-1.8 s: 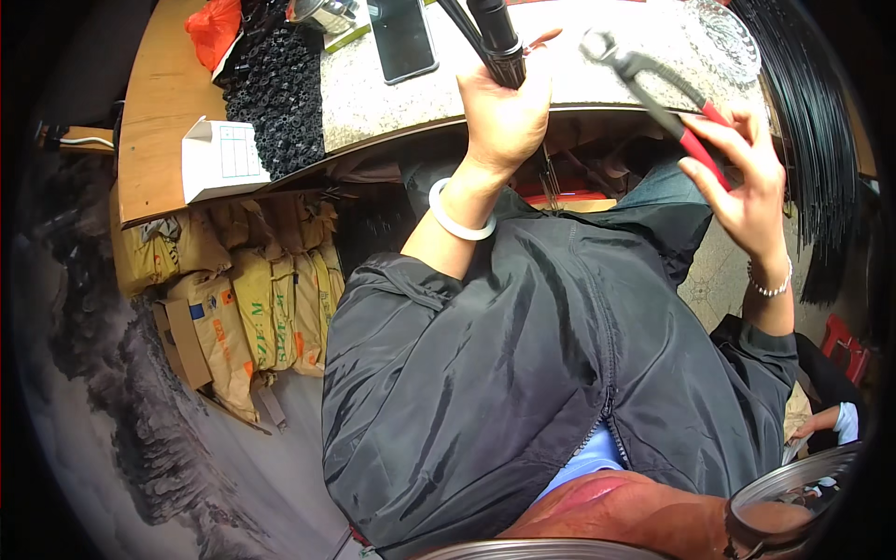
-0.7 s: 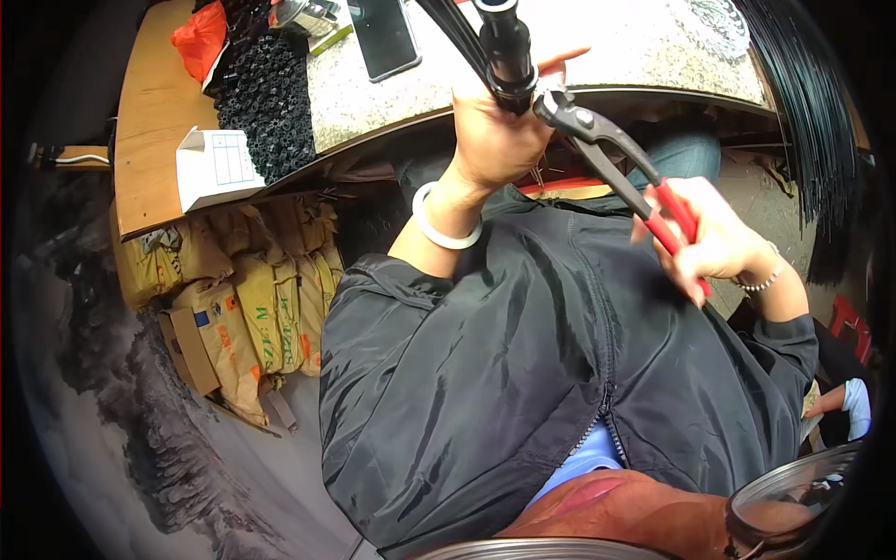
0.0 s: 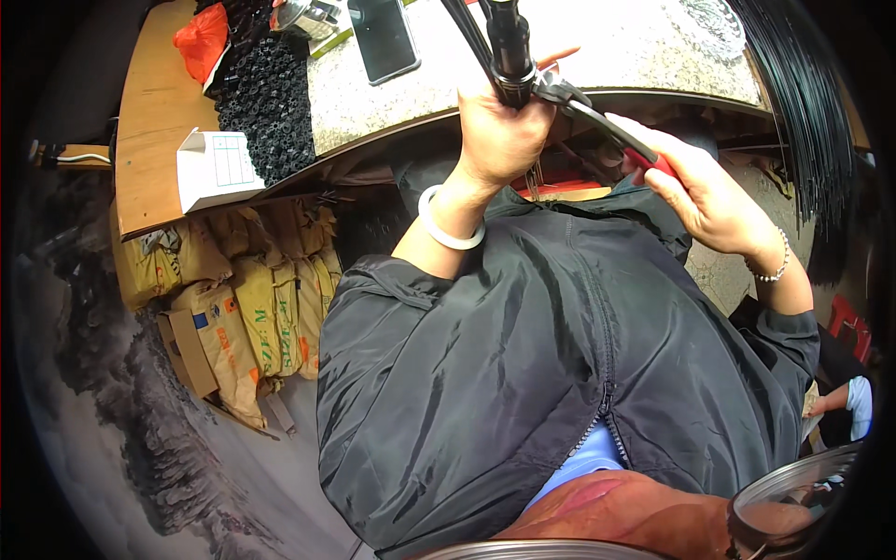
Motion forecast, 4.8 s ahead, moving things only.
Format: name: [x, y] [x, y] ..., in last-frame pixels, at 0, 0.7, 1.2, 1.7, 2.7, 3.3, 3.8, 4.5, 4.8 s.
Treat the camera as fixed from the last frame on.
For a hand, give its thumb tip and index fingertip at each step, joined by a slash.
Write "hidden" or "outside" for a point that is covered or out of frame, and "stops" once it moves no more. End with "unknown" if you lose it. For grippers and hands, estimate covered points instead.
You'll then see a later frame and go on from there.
red-handled pincers: [605, 123] [675, 70] [631, 28] [621, 73] [620, 125] [610, 117] [674, 20] outside outside
black umbrella rib assembly: [515, 92] [514, 78] [513, 77] [483, 69] [513, 92] [517, 90] [486, 81] [505, 79] [514, 79]
left hand: [554, 81]/[569, 61] [561, 53]/[562, 25] [552, 55]/[558, 51] [523, 31]/[526, 11] [562, 69]/[570, 48] [564, 64]/[571, 40] [536, 53]/[544, 38] unknown
right hand: [645, 182]/[616, 119] [668, 140]/[661, 111] [601, 95]/[607, 69] [674, 121]/[682, 89] [667, 160]/[661, 111] [647, 165]/[616, 132] [681, 51]/[690, 53] [689, 2]/[701, 1] [681, 7]/outside

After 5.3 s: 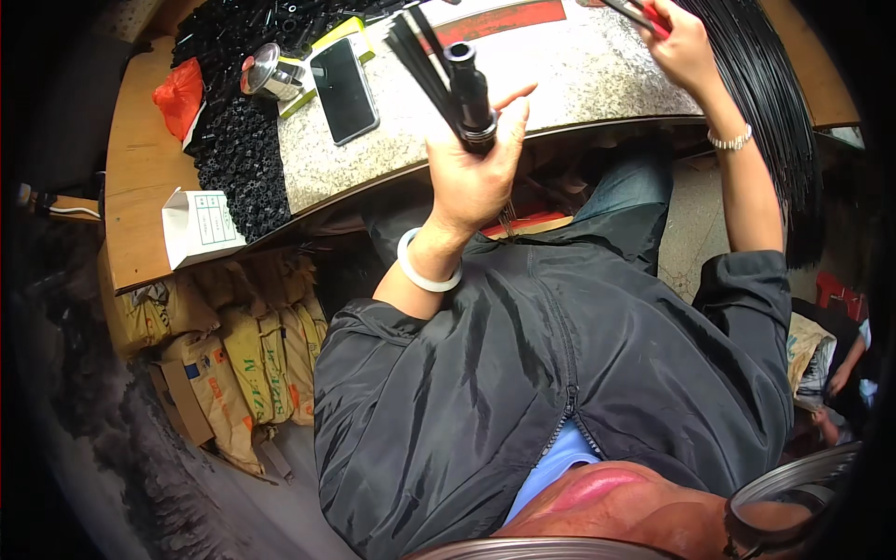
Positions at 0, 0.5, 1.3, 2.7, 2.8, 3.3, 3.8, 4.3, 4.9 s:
red-handled pincers: [633, 13] [560, 193] [618, 209] [550, 233] [556, 231] [562, 150] [555, 152] [556, 151] [544, 122]
black umbrella rib assembly: [479, 140] [504, 157] [473, 146] [464, 141] [465, 140] hidden hidden hidden hidden
left hand: [518, 111]/[526, 98] [536, 135]/[543, 129] [534, 128]/[534, 118] [519, 121]/[522, 91] [519, 121]/[522, 93] [471, 88]/[481, 66] [485, 114]/[508, 107] [484, 103]/[499, 99] [442, 91]/[450, 70]
right hand: [643, 25]/[637, 12] [547, 118]/[548, 96] [542, 136]/[550, 111] [490, 136]/[495, 118] [491, 138]/[494, 118] [594, 198]/[580, 193] [587, 194]/[571, 185] [584, 187]/[569, 193] [576, 154]/[569, 132]

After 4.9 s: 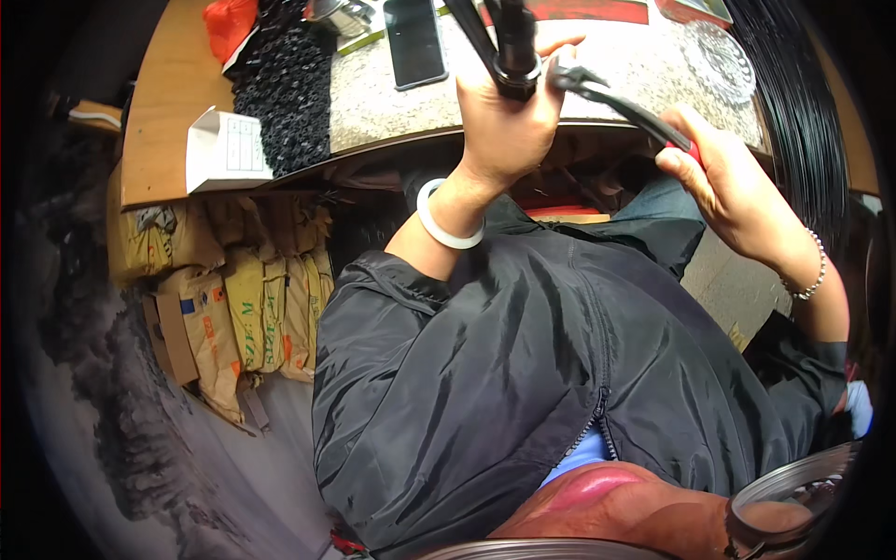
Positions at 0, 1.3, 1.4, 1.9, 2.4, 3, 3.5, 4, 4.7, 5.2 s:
red-handled pincers: [637, 116] [696, 89] stops
black umbrella rib assembly: hidden [614, 151] [616, 146] [632, 169] [623, 142] [620, 151] [602, 120] [640, 54] [601, 98] [621, 114]
smartphone: [416, 41] [416, 41] [416, 41] [416, 41] [421, 17] [429, 35] [424, 26] stops
round black plastic notch cap: hidden hidden hidden hidden hidden hidden hidden hidden outside [653, 6]
left hand: [557, 54]/[569, 38] [632, 108]/[633, 62] [633, 89]/[645, 65] [680, 129]/[680, 105] [456, 21]/outside [427, 20]/[395, 6] [335, 72]/[325, 67] [318, 67]/[309, 59] outside outside
right hand: [664, 154]/[658, 132] [558, 182]/[581, 190] [567, 183]/[576, 165] [731, 110]/[702, 89] [741, 83]/[709, 84] [752, 91]/[720, 90] [729, 49]/[701, 59] [618, 63]/[652, 47] [620, 61]/[602, 51] [625, 89]/[600, 68]

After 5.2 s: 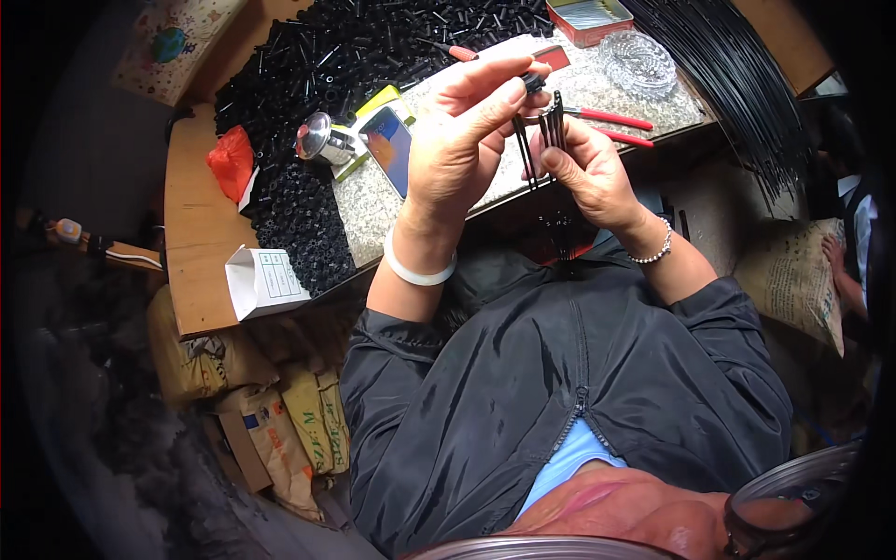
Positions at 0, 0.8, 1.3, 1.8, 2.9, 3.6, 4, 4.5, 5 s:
red-handled pincers: [595, 123] [595, 123] [595, 123] [595, 123] [595, 123] [595, 123] [567, 118] [578, 129] [562, 150]
black umbrella rib assembly: [553, 175] [551, 174] [561, 170] [565, 174] [527, 138] [509, 173] [454, 176] [458, 160] [471, 160]
round black plastic notch cap: [532, 85] [533, 95] [554, 108] [542, 91] [505, 102] [503, 155] [435, 155] [447, 141] [462, 142]
left hand: [508, 91]/[524, 57] [540, 125]/[535, 74] [547, 138]/[549, 92] [546, 118]/[527, 54] [548, 120]/[519, 39] [532, 134]/[543, 122] [470, 123]/[485, 110] [469, 115]/[486, 102] [486, 119]/[505, 106]
right hand: [546, 155]/[526, 144] [541, 150]/[532, 140] [575, 142]/[541, 126] [547, 141]/[551, 136] [531, 160]/[519, 137] [541, 176]/[538, 115] [591, 131]/[596, 115] [617, 158]/[603, 131] [620, 175]/[626, 162]

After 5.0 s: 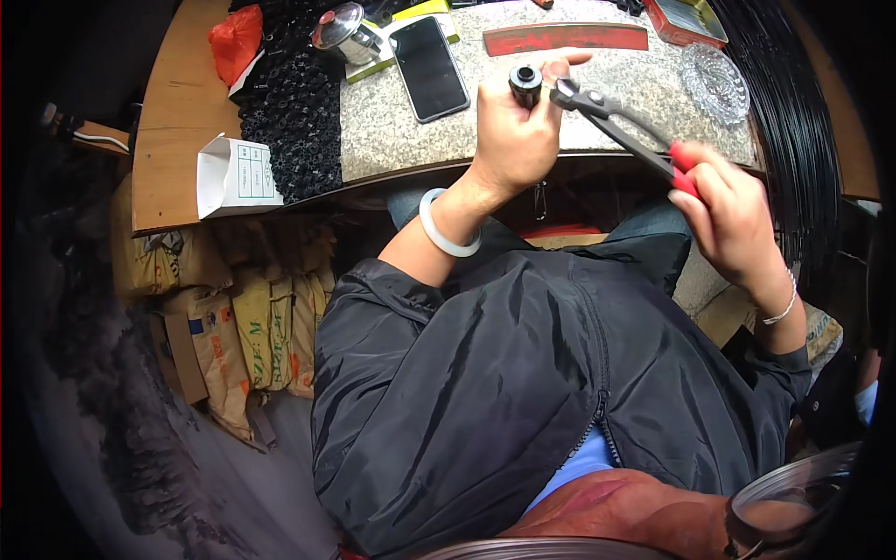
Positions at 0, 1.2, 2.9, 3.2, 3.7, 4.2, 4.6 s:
red-handled pincers: [630, 132] [630, 172] [743, 143] [723, 218] [661, 265] [652, 259] [643, 252]
black umbrella rib assembly: [528, 101] [555, 136] [589, 150] [575, 147] [590, 145] [586, 140] [578, 135]
round black plastic notch cap: [525, 77] [555, 113] [590, 129] [576, 126] [589, 123] [585, 119] [578, 115]
left hand: [566, 63]/[587, 60] [597, 101]/[612, 89] [647, 132]/[650, 117] [624, 123]/[632, 107] [643, 124]/[644, 89] [639, 118]/[637, 105] [634, 119]/[632, 103]
right hand: [680, 184]/[692, 175] [664, 219]/[641, 168] [662, 137]/[649, 134] [644, 137]/[654, 127] [611, 148]/[624, 136] [591, 139]/[613, 126] [589, 136]/[610, 124]

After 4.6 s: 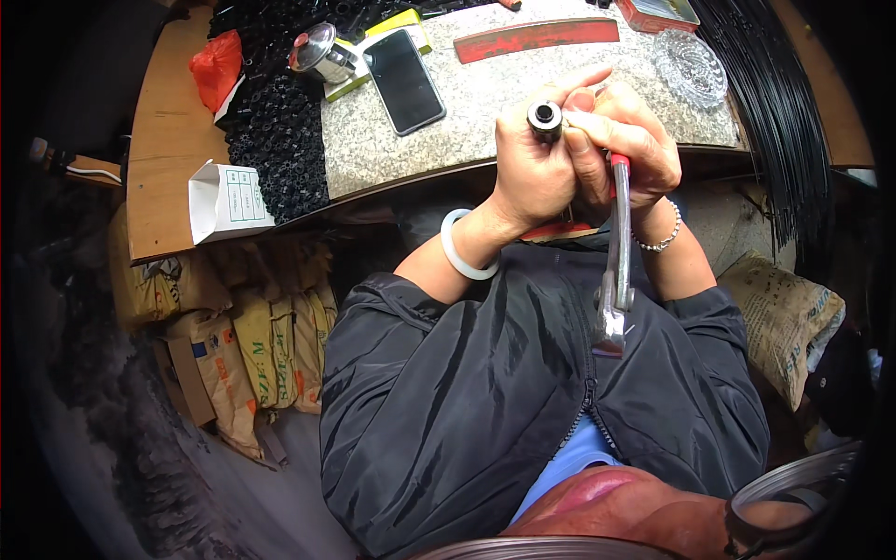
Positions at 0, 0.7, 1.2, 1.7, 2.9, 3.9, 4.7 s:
red-handled pincers: [619, 245] [609, 92] [619, 151] [624, 145] [624, 84] [643, 95] [643, 95]
black umbrella rib assembly: [546, 134] [539, 138] [512, 114] [516, 106] [586, 119] hidden hidden
round black plastic notch cap: [545, 115] [537, 116] [504, 90] [512, 79] hidden hidden hidden
left hand: [601, 112]/[599, 96] [580, 117]/[595, 85] [550, 73]/[572, 87] [551, 62]/[575, 70] [570, 178]/[556, 145] [419, 284]/[399, 276] [460, 221]/[456, 231]
right hand: [558, 134]/[576, 120] [572, 133]/[570, 97] [656, 205]/[621, 157] [658, 198]/[675, 226] [642, 116]/[646, 86] [657, 127]/[658, 114] [769, 79]/[771, 76]

